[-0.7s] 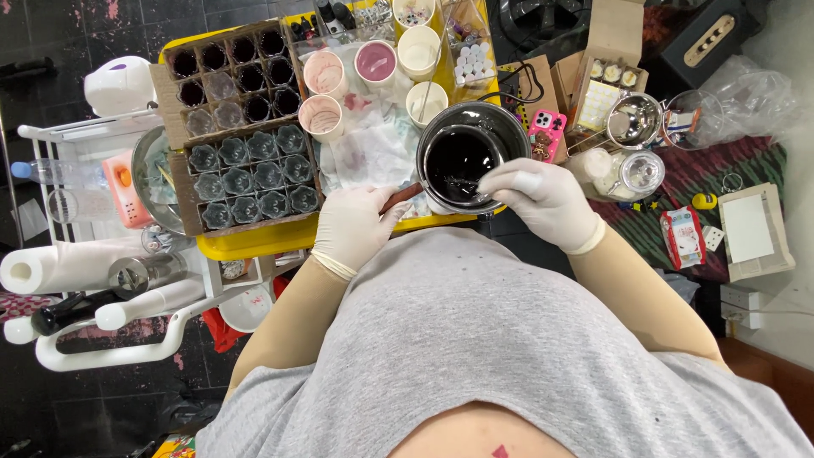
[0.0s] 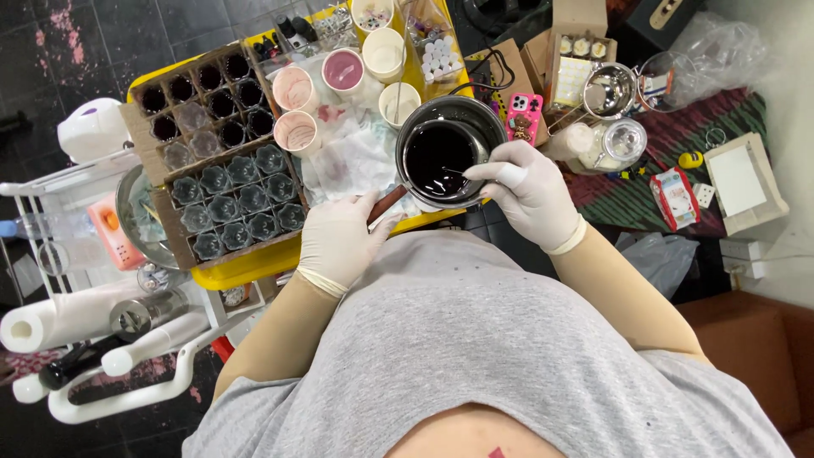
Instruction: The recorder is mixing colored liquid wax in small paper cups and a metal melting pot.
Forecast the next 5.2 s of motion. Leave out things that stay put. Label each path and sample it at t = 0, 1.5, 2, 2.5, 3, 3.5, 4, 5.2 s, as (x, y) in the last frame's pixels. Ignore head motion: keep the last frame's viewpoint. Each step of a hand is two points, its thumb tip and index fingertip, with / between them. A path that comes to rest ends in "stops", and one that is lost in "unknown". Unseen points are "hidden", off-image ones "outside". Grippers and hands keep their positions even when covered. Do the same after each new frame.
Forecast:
thin metal stirring spoon: (455, 173) (424, 165) (423, 168) (421, 170) (419, 172) (439, 166) (459, 161) (433, 157)
left hand: (400, 217)/(379, 205) (449, 167)/(449, 157) (448, 168)/(448, 158) (445, 168)/(445, 160) (444, 168)/(444, 160) (457, 179)/(453, 167) (427, 202)/(400, 155) (393, 211)/(387, 202)
right hand: (479, 191)/(470, 173) (477, 208)/(488, 212) (474, 213)/(493, 213) (488, 204)/(489, 220) (484, 206)/(484, 218) (465, 200)/(455, 168) (472, 163)/(471, 155) (454, 182)/(437, 174)

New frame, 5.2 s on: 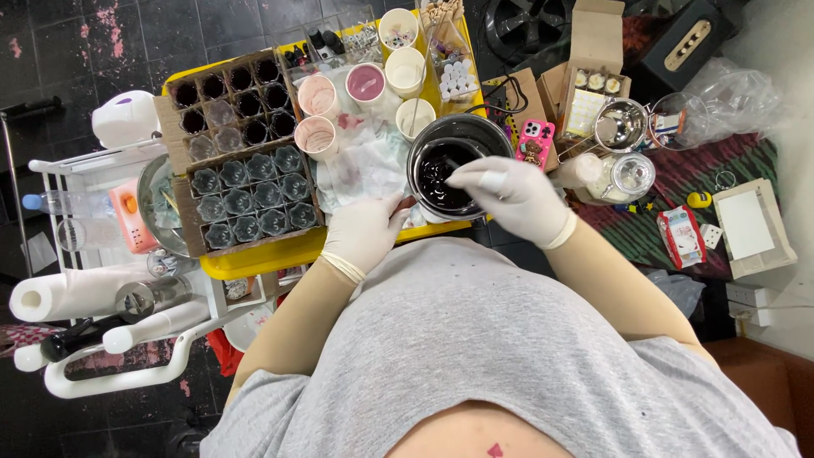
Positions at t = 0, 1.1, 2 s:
thin metal stirring spoon: (450, 165) (485, 157) (479, 170)
left hand: (405, 215)/(400, 205) (411, 212)/(407, 198) (424, 206)/(424, 191)
right hand: (469, 192)/(452, 183) (497, 189)/(484, 182) (497, 196)/(483, 185)

